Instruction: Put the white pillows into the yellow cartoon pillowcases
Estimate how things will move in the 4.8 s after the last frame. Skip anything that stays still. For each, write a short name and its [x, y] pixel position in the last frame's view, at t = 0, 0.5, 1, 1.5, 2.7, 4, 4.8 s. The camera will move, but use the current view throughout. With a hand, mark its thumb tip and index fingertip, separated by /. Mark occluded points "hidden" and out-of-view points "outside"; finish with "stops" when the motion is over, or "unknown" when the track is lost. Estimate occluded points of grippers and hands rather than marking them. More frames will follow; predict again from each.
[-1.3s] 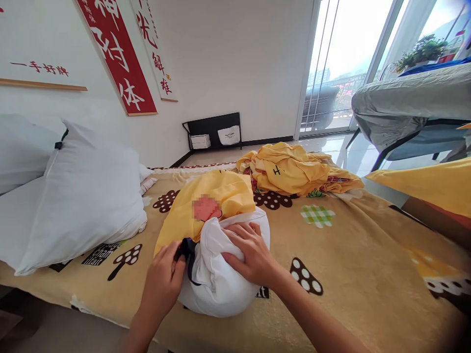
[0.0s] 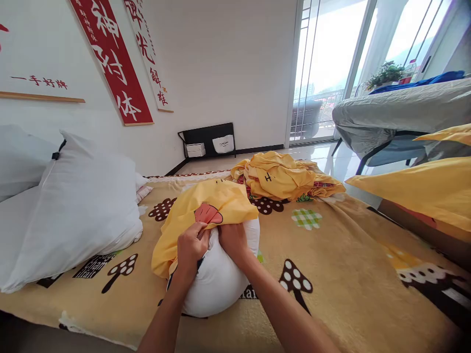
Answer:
white pillow with dark trim: [219, 273] [221, 265] [163, 279] [159, 290] [215, 297] [255, 261] [278, 274]
yellow cartoon rabbit pillowcase: [202, 211] [197, 212] [140, 209] [107, 245] [204, 213] [235, 203] [233, 214]
left hand: [208, 228]/[209, 228] [208, 247]/[204, 239] [127, 279]/[125, 271] [125, 290]/[122, 297] [225, 248]/[235, 240] [228, 233]/[226, 235] [247, 282]/[253, 263]
right hand: [218, 224]/[213, 220] [247, 231]/[250, 217] [157, 240]/[163, 233] [129, 242]/[127, 234] [246, 304]/[228, 291] [275, 238]/[264, 231] [285, 250]/[279, 241]

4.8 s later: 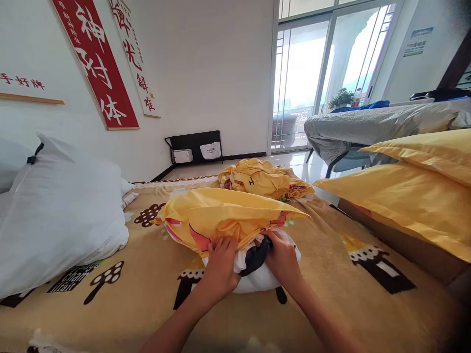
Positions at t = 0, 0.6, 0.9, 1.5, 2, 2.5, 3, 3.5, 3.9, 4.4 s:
white pillow with dark trim: [259, 263] [256, 244] [255, 237] [254, 236] [257, 215] [234, 243] [227, 255] [212, 221] [241, 254] [246, 252]
yellow cartoon rabbit pillowcase: [221, 214] [215, 208] [220, 207] [218, 207] [217, 200] [212, 208] [203, 217] [212, 172] [183, 203] [187, 199]
left hand: [234, 272]/[239, 255] [221, 250]/[230, 241] [221, 249]/[230, 235] [213, 236]/[219, 241] [227, 235]/[233, 235] [191, 245]/[199, 245] [196, 267]/[202, 263] [177, 189]/[183, 199] [249, 207]/[251, 206] [249, 212]/[249, 206]
right hand: [264, 241]/[260, 235] [223, 265]/[229, 245] [230, 246]/[235, 230] [237, 268]/[226, 254] [231, 242]/[225, 236] [238, 252]/[251, 222] [224, 251]/[222, 238] [215, 201]/[221, 199] [267, 225]/[267, 219] [255, 218]/[258, 212]

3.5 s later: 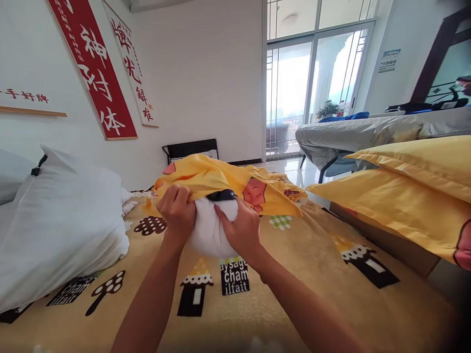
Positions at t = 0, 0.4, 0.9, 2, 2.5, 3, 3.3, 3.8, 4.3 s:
white pillow with dark trim: [215, 226] [242, 256] [246, 254] [252, 246] [254, 233] [261, 280] [260, 270] [269, 273] [254, 258]
yellow cartoon rabbit pillowcase: [213, 181] [186, 210] [190, 206] [206, 200] [192, 206] [176, 245] [178, 244] [191, 255] [193, 262]
left hand: [183, 197]/[189, 206] [247, 212]/[249, 211] [248, 217]/[247, 211] [212, 210]/[216, 210] [187, 203]/[189, 208] [198, 246]/[201, 249] [201, 278]/[194, 292] [269, 307]/[260, 320] [246, 266]/[238, 291]
right hand: [217, 207]/[222, 205] [264, 228]/[264, 223] [253, 222]/[256, 217] [282, 218]/[280, 214] [283, 196]/[280, 198] [282, 235]/[271, 220] [237, 331]/[215, 300] [233, 273]/[230, 284] [278, 276]/[267, 237]

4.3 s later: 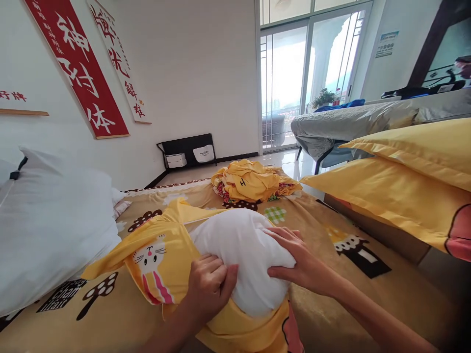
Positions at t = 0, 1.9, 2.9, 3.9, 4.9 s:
white pillow with dark trim: [243, 255] [228, 219] [221, 218] [221, 239] [227, 252]
yellow cartoon rabbit pillowcase: [177, 263] [224, 266] [209, 253] [211, 277] [195, 237]
left hand: [233, 264]/[224, 290] [185, 230]/[174, 243] [175, 236]/[176, 221] [132, 249]/[121, 261] [91, 277]/[92, 284]
right hand: [266, 273]/[257, 233] [268, 214]/[262, 223] [263, 210]/[261, 207] [280, 207]/[280, 206] [269, 185]/[258, 193]

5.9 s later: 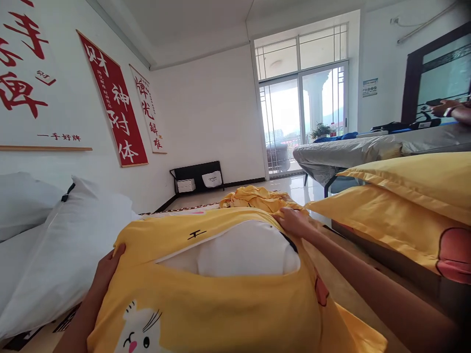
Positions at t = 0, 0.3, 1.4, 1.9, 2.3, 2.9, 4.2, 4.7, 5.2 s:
white pillow with dark trim: [239, 253] [211, 255] [219, 252] [230, 251] [223, 251] [223, 257] [222, 250] [233, 287] [266, 321]
yellow cartoon rabbit pillowcase: [217, 292] [208, 288] [212, 295] [216, 303] [211, 300] [206, 307] [207, 236] [208, 249] [200, 270]
left hand: [125, 244]/[126, 252] [136, 250]/[133, 263] [244, 262]/[247, 262] [228, 261]/[230, 257] [180, 256]/[172, 269] [163, 260]/[159, 269] [153, 264]/[161, 259] [214, 267]/[222, 257] [251, 315]/[250, 314]
right hand: [273, 214]/[277, 219] [240, 252]/[240, 255] [256, 268]/[257, 268] [258, 263]/[272, 269] [243, 255]/[260, 264] [255, 247]/[256, 244] [262, 233]/[259, 235] [265, 274]/[262, 279] [279, 223]/[280, 239]

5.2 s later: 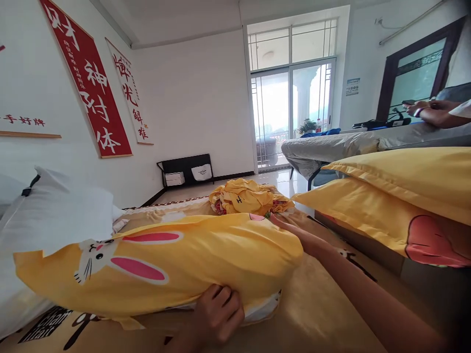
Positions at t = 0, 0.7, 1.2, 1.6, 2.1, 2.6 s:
white pillow with dark trim: [254, 311] [222, 272] [234, 263] [205, 261] [216, 289] [201, 286]
yellow cartoon rabbit pillowcase: [188, 265] [215, 227] [220, 226] [220, 230] [225, 253] [228, 261]
left hand: [239, 306]/[239, 305] [195, 242]/[200, 256] [230, 241]/[234, 249] [232, 254]/[237, 264] [196, 242]/[200, 255] [235, 282]/[235, 299]
right hand: [268, 215]/[268, 230] [246, 160]/[248, 169] [256, 166]/[258, 175] [277, 166]/[281, 177] [254, 166]/[254, 176] [288, 174]/[289, 182]

